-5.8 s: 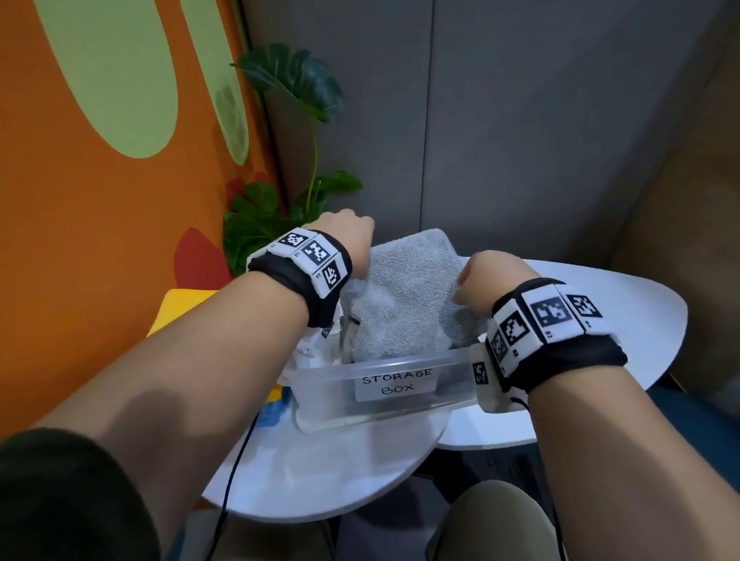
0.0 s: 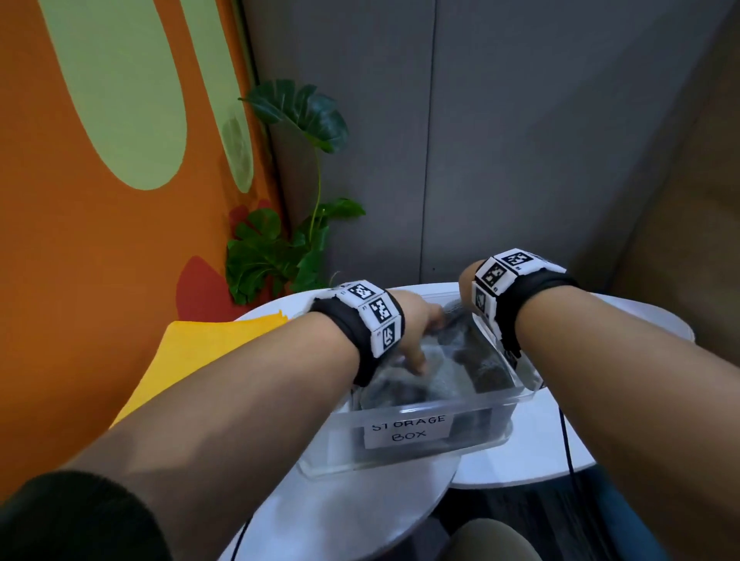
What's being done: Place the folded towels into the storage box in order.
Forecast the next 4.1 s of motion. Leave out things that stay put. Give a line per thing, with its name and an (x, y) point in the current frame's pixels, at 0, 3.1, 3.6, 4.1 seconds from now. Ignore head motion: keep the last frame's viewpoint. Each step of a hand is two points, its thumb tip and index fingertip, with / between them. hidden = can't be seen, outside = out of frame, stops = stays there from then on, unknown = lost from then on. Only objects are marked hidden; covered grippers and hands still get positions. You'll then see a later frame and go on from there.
grey towel: (437, 372) hidden (309, 407) (309, 407)
yellow towel: (194, 353) hidden (181, 355) (247, 253)
right hand: (497, 334)/(469, 332) (280, 329)/(293, 316) (273, 312)/(297, 310) (315, 235)/(330, 209)

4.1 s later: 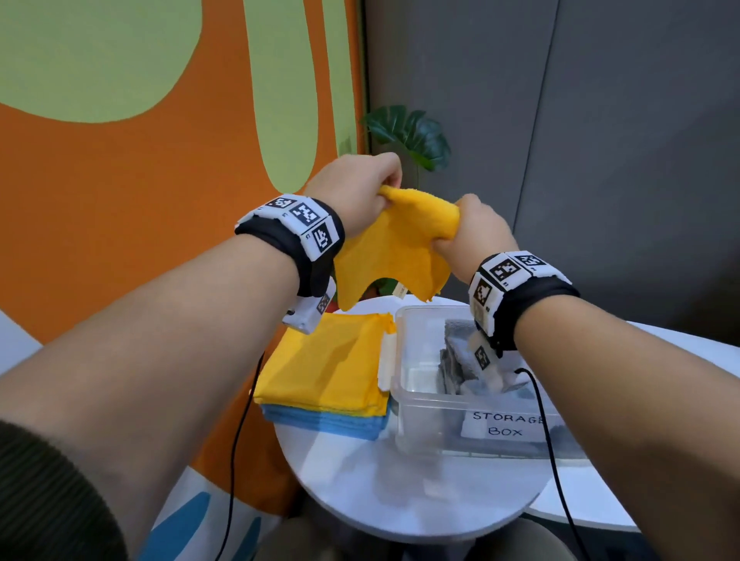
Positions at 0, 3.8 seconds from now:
yellow towel: (393, 245) (498, 364)
left hand: (386, 193)/(392, 188) (460, 343)/(449, 337)
right hand: (439, 238)/(453, 217) (545, 406)/(546, 382)

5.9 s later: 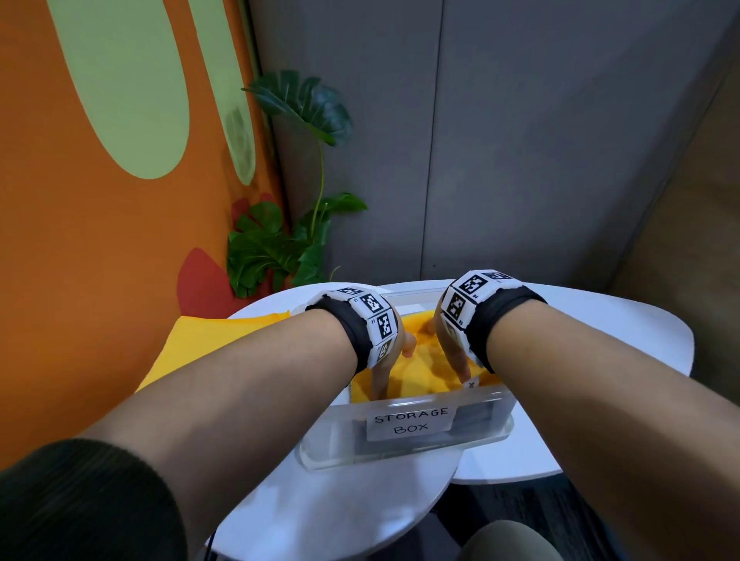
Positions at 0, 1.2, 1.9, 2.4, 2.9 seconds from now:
yellow towel: (423, 365) (444, 316) stops
yellow towel: (199, 342) (199, 342) (216, 300) (229, 267) (361, 267)
left hand: (372, 397)/(404, 352) (189, 343)/(184, 347) unknown

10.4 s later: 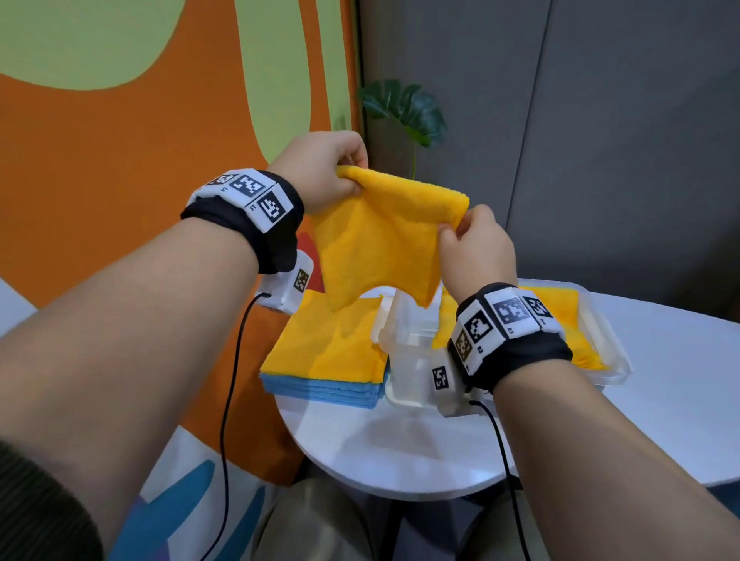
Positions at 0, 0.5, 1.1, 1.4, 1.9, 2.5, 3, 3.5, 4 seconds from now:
yellow towel: (384, 237) (389, 239) (390, 249) (395, 246) (404, 266) (393, 246) (399, 237) (403, 238) (432, 234)
left hand: (360, 181)/(364, 169) (342, 190)/(355, 182) (349, 182)/(361, 178) (341, 189)/(347, 175) (361, 260)/(343, 276) (341, 182)/(337, 170) (353, 176)/(352, 155) (344, 172)/(345, 164) (371, 164)/(378, 162)
right hand: (450, 218)/(457, 226) (456, 208)/(464, 201) (454, 202)/(460, 217) (457, 201)/(466, 205) (448, 209)/(453, 215) (464, 203)/(469, 196) (481, 201)/(487, 198) (481, 196)/(488, 191) (512, 212)/(524, 167)

